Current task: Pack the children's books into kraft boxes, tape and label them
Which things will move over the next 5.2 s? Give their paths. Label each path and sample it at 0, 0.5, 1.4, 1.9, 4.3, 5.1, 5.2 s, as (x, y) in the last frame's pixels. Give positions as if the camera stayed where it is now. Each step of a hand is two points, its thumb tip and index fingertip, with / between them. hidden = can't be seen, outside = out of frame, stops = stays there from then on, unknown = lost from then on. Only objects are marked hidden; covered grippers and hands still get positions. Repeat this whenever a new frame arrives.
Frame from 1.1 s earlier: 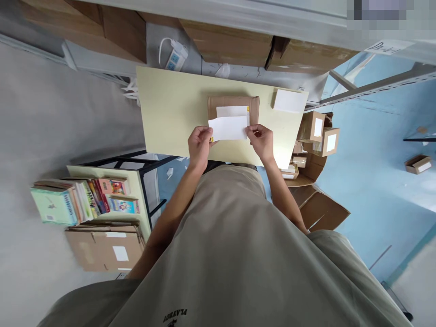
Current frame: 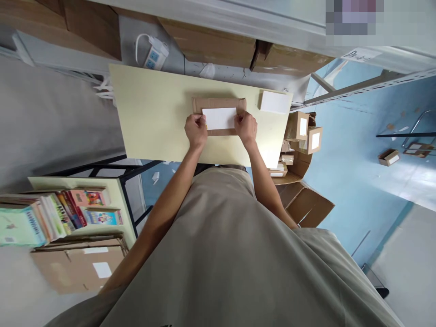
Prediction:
small kraft box: (219, 116) (219, 116) (219, 116) (219, 116) (239, 159) (297, 159) (293, 159)
white adhesive label: (219, 118) (221, 117) (224, 116) (226, 114) hidden hidden (294, 159)
left hand: (205, 111)/(202, 118) (207, 111)/(203, 118) (204, 116)/(205, 119) (208, 117)/(205, 119) (226, 163)/(225, 152) unknown
right hand: (237, 117)/(235, 122) (234, 121)/(235, 121) (214, 118)/(214, 118) (208, 110)/(212, 114) (254, 182)/(254, 175) (325, 184)/(318, 181) (317, 182)/(311, 179)

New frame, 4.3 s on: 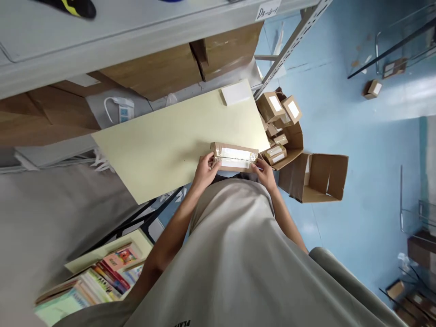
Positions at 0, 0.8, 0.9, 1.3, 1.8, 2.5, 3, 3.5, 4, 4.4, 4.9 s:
small kraft box: (234, 157) (289, 132) (285, 134) stops
small pink children's book: (123, 256) (123, 256) (123, 256) (123, 256) (123, 256) (123, 256) (123, 256) (126, 252) (119, 264) (112, 304) (88, 267)
right hand: (250, 163)/(250, 159) (320, 136)/(314, 137) (312, 137)/(306, 139) (292, 137)/(287, 139) (223, 160)/(222, 150) (179, 169)/(190, 154) (63, 237)/(72, 231) (132, 252)/(124, 242) (117, 257)/(122, 251) (109, 302)/(127, 277) (93, 247)/(108, 235)

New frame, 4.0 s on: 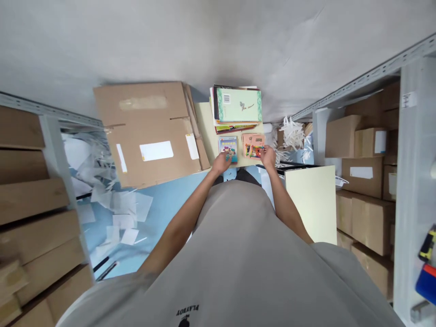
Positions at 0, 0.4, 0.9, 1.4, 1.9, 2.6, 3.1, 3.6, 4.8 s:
small pink children's book: (253, 146) (261, 166) (314, 188) (350, 218) (347, 218) (362, 233) (356, 230) (357, 227) (352, 229)
left hand: (231, 159)/(231, 153) (257, 168)/(251, 172) (314, 191)/(300, 189) (345, 225)/(339, 212) (346, 218)/(334, 209) (364, 235)/(348, 225) (353, 227)/(338, 218) (351, 236)/(345, 225) (348, 226)/(338, 214)
right hand: (261, 149)/(259, 149) (266, 169)/(264, 171) (321, 192)/(313, 191) (349, 219)/(336, 216) (353, 224)/(341, 214) (368, 240)/(350, 226) (367, 241)/(348, 228) (357, 233)/(346, 221) (358, 239)/(350, 225)

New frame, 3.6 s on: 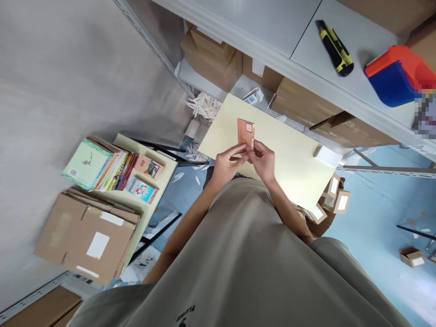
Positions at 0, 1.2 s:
small pink children's book: (246, 138) (243, 146)
left hand: (249, 154)/(247, 145) (229, 151)/(228, 145)
right hand: (245, 146)/(243, 141) (254, 149)/(251, 140)

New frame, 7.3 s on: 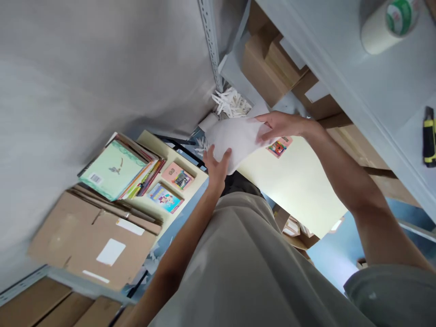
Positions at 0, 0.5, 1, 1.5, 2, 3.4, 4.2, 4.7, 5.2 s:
small pink children's book: (279, 145) (279, 145) (279, 145) (279, 145) (279, 145) (281, 141) (322, 205) (315, 202) (315, 200)
white foam wrapping sheet: (236, 141) (282, 172) (314, 201) (320, 204) (296, 190) (292, 184) stops
left hand: (233, 150)/(218, 141) (265, 153)/(263, 155) (282, 166)/(281, 166) (289, 177)/(290, 179) (274, 177)/(273, 162) (273, 145)/(271, 137) (316, 199)/(308, 200) (307, 196)/(303, 195) (306, 193)/(303, 193)
right hand: (254, 138)/(255, 129) (295, 179)/(301, 171) (342, 220)/(342, 217) (358, 209)/(352, 208) (327, 195)/(325, 196) (273, 156)/(267, 161) (327, 204)/(313, 207) (318, 210)/(313, 207) (316, 212)/(311, 211)

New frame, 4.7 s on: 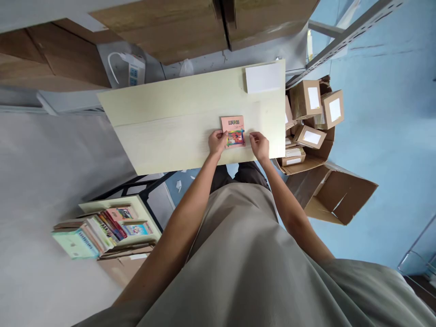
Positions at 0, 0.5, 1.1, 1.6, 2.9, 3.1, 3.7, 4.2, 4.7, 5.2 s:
small pink children's book: (233, 132) (231, 130) (227, 125) (228, 128) (215, 132) (211, 132) (207, 136) stops
white foam wrapping sheet: (194, 139) (187, 140) (177, 140) (173, 138) (165, 141) (161, 143) (161, 145) (152, 153) stops
yellow and black utility knife: outside outside outside outside outside outside outside outside outside (233, 124)
left hand: (229, 130)/(226, 133) (226, 130)/(224, 132) (221, 132)/(220, 134) (217, 132)/(217, 130) (221, 148)/(227, 153) (210, 148)/(215, 150) (200, 141)/(203, 129) outside (127, 97)/(127, 73) (208, 144)/(205, 130)
right hand: (252, 134)/(250, 135) (244, 142)/(243, 144) (227, 139)/(227, 136) (235, 119)/(237, 123) (210, 112)/(212, 107) (211, 125)/(208, 114) (211, 139)/(205, 130) outside outside (234, 137)/(237, 122)

